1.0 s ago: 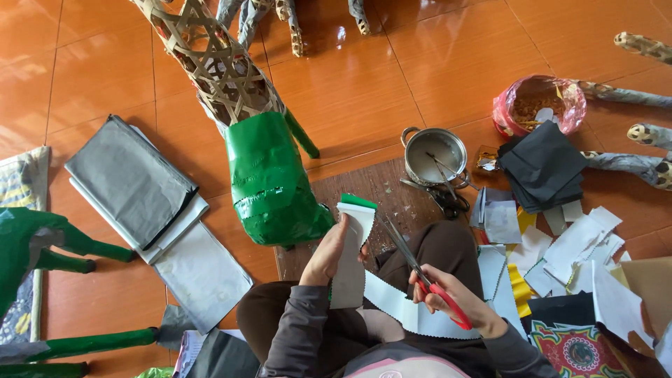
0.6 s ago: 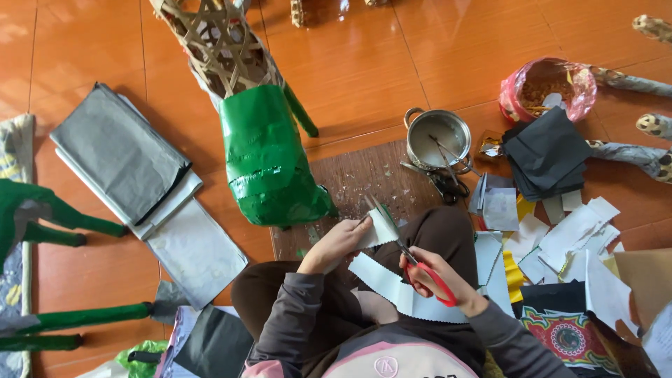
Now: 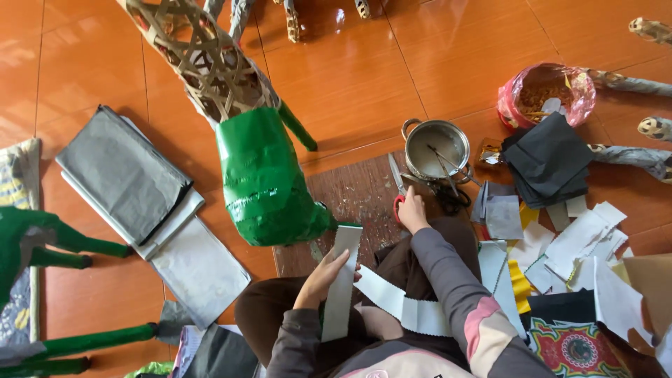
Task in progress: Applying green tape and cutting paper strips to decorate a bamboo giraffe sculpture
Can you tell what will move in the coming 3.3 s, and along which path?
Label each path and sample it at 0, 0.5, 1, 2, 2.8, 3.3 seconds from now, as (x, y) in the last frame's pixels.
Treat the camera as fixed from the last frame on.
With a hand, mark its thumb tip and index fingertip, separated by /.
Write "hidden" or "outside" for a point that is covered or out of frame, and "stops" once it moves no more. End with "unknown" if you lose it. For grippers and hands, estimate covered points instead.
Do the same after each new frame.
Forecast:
stack of green and white paper strips: (341, 279) (369, 233) (389, 207) stops
single white paper strip: hidden hidden (379, 206) (356, 225) stops
thin glue brush: (445, 170) (445, 170) (445, 170) (378, 215) (373, 212) (372, 206)
left hand: (354, 252)/(354, 246) (369, 238)/(370, 240) (372, 226)/(375, 224) (357, 241)/(356, 241) (361, 251)/(360, 245) (361, 248)/(362, 244)
right hand: (399, 204)/(407, 192) (373, 190)/(362, 183) (451, 186)/(451, 176) (389, 224)/(387, 220) (389, 233)/(383, 217) (390, 231)/(386, 217)

